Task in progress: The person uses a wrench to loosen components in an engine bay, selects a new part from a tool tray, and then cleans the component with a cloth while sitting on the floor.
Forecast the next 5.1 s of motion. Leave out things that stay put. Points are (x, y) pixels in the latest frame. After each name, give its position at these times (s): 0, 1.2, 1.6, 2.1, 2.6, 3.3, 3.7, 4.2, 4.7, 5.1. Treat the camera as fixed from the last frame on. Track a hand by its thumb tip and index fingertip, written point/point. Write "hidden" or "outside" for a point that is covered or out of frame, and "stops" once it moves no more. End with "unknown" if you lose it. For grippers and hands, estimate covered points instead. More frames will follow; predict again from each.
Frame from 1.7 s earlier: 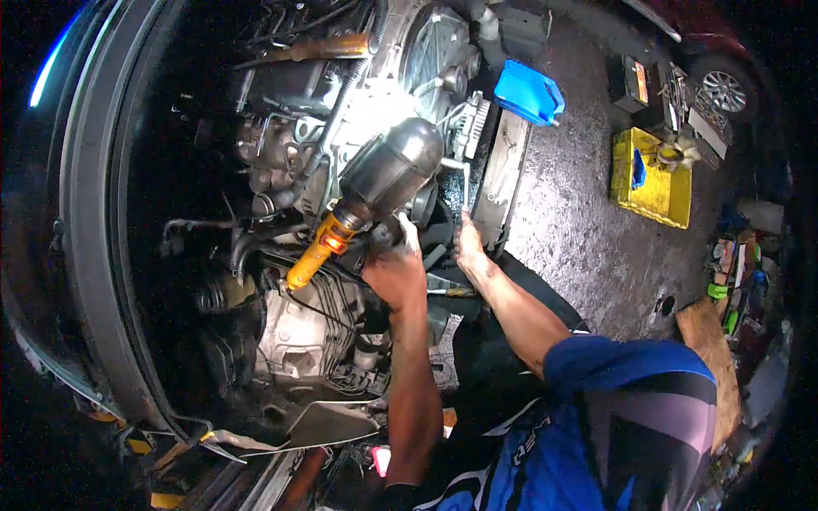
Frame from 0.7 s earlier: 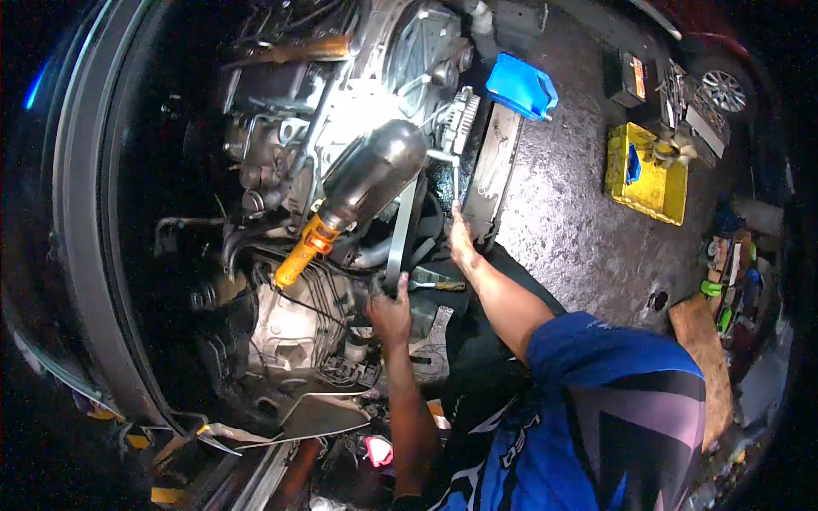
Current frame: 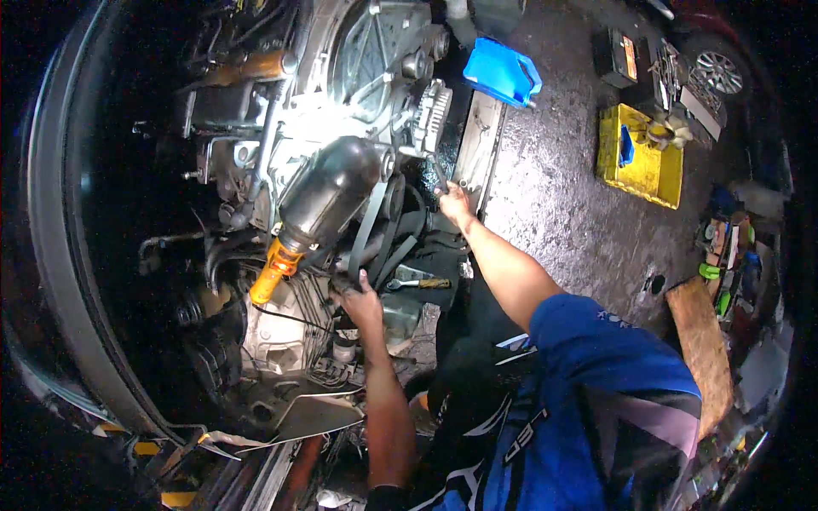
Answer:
L-shaped metal socket wrench: (437, 176) (467, 170) (513, 211) (397, 319) (346, 292) (342, 297) (342, 297) hidden hidden hidden
left hand: (364, 272)/(335, 276) (564, 404)/(551, 409) (564, 399)/(558, 397) (561, 359)/(553, 358) (541, 363)/(541, 357) (477, 350)/(478, 339) (416, 172)/(423, 170) (414, 148)/(414, 140) (423, 130)/(427, 125) (417, 149)/(417, 140)
right hand: (434, 188)/(438, 188) (449, 192)/(450, 191) (523, 212)/(523, 205) (423, 294)/(418, 284) (366, 279)/(372, 278) (411, 269)/(410, 260) (463, 95)/(455, 115) (462, 99)/(433, 112) (455, 89)/(433, 100) (441, 97)/(420, 108)

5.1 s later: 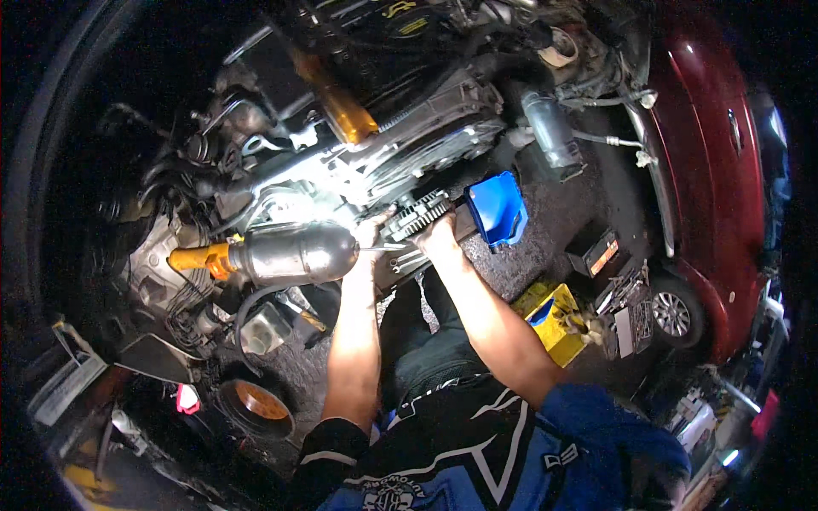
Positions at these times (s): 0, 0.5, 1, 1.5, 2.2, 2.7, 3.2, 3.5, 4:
round finned fan clutch: (419, 216) (430, 217) (422, 217) (430, 217) (431, 217) (427, 217) (430, 217) (426, 216) (438, 218)
left hand: (386, 212)/(392, 204) (394, 207)/(402, 203) (392, 205)/(399, 204) (394, 206)/(402, 204) (396, 200)/(401, 204) (396, 211)/(400, 203) (396, 204)/(403, 204) (389, 204)/(397, 202) (406, 214)/(408, 213)
right hand: (441, 193)/(418, 187) (451, 198)/(430, 191) (453, 194)/(427, 183) (458, 196)/(429, 186) (459, 195)/(432, 187) (455, 195)/(428, 186) (455, 194)/(427, 187) (451, 191)/(427, 187) (463, 197)/(436, 191)

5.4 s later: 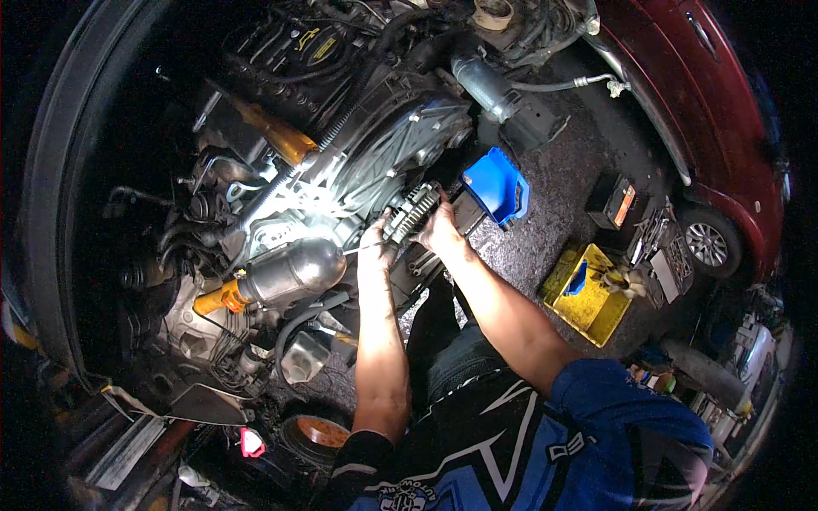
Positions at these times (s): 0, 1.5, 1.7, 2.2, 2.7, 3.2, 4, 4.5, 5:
round finned fan clutch: (413, 213) (419, 215) (428, 230) (457, 238) (589, 305) (583, 312) (599, 311) stops
left hand: (381, 214)/(389, 209) (393, 222)/(394, 212) (398, 231)/(404, 229) (423, 234)/(435, 222) (542, 298)/(534, 290) (517, 347)/(511, 345) (556, 332)/(548, 335) (579, 335)/(573, 338) (479, 264)/(463, 265)
right hand: (441, 185)/(414, 189) (446, 193)/(423, 191) (456, 210)/(436, 204) (492, 243)/(489, 225) (589, 315)/(587, 305) (580, 317)/(581, 313) (585, 319)/(582, 321) (576, 332)/(570, 330) (563, 312)/(556, 312)

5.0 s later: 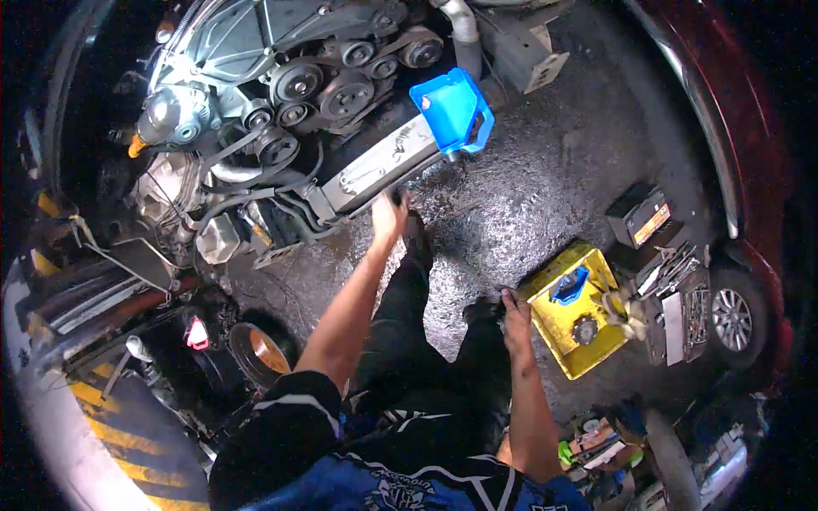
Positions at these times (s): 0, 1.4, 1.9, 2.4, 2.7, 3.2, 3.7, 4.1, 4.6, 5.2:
roll of masking tape: outside outside outside outside outside (425, 37) (350, 243) (332, 283) (502, 254) (603, 218)
left hand: (408, 195)/(393, 193) (416, 162)/(419, 154) (327, 137)/(343, 125) (283, 183)/(289, 191) (263, 267)/(282, 277) (323, 196)/(337, 193) (358, 227)/(341, 210) (358, 275)/(331, 254) (458, 248)/(420, 226) (562, 207)/(530, 188)
right hand: (505, 291)/(500, 289) (417, 148)/(417, 137) (358, 150)/(346, 132) (397, 2)/outside outside (430, 43)/(424, 42) (377, 243)/(379, 205) (387, 279)/(361, 240) (497, 245)/(472, 211) (581, 236)/(571, 201)

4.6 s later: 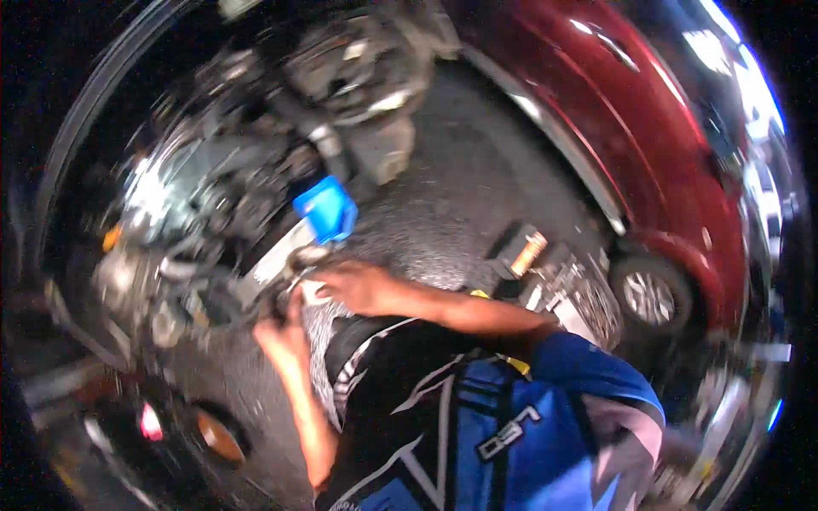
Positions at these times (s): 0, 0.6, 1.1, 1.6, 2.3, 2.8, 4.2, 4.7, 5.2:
roll of masking tape: (316, 289) (375, 260) (319, 291) (320, 298) (319, 311) (320, 313) (425, 241) (342, 247) (325, 266)
left hand: (298, 290)/(284, 284) (352, 263)/(338, 257) (336, 288)/(323, 284) (337, 290)/(321, 285) (324, 297)/(316, 291) (334, 301)/(323, 294) (355, 255)/(338, 247) (344, 259)/(332, 254) (334, 274)/(326, 268)
right hand: (328, 290)/(313, 275) (372, 275)/(367, 258) (355, 294)/(339, 277) (353, 293)/(345, 274) (356, 302)/(342, 288) (360, 303)/(344, 291) (370, 271)/(360, 244) (363, 266)/(355, 242) (365, 277)/(351, 265)

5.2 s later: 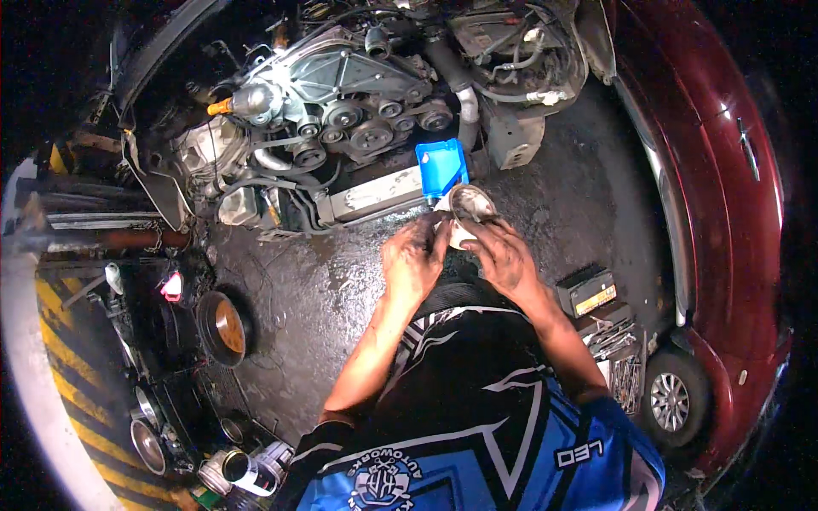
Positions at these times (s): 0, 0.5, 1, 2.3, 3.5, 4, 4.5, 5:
roll of masking tape: (469, 212) (458, 230) (453, 234) (462, 256) (448, 269) (451, 261) stops
left hand: (447, 228)/(442, 219) (437, 229)/(429, 216) (435, 241)/(427, 235) (385, 234)/(382, 228) (424, 260)/(428, 246) (419, 247)/(435, 245) (430, 237)/(430, 243) (424, 238)/(428, 239)
right hand: (472, 244)/(465, 228) (463, 246)/(462, 222) (460, 258)/(459, 230) (464, 246)/(466, 239) (437, 256)/(441, 247) (440, 249)/(445, 244) (440, 245)/(448, 237) (442, 244)/(448, 234)

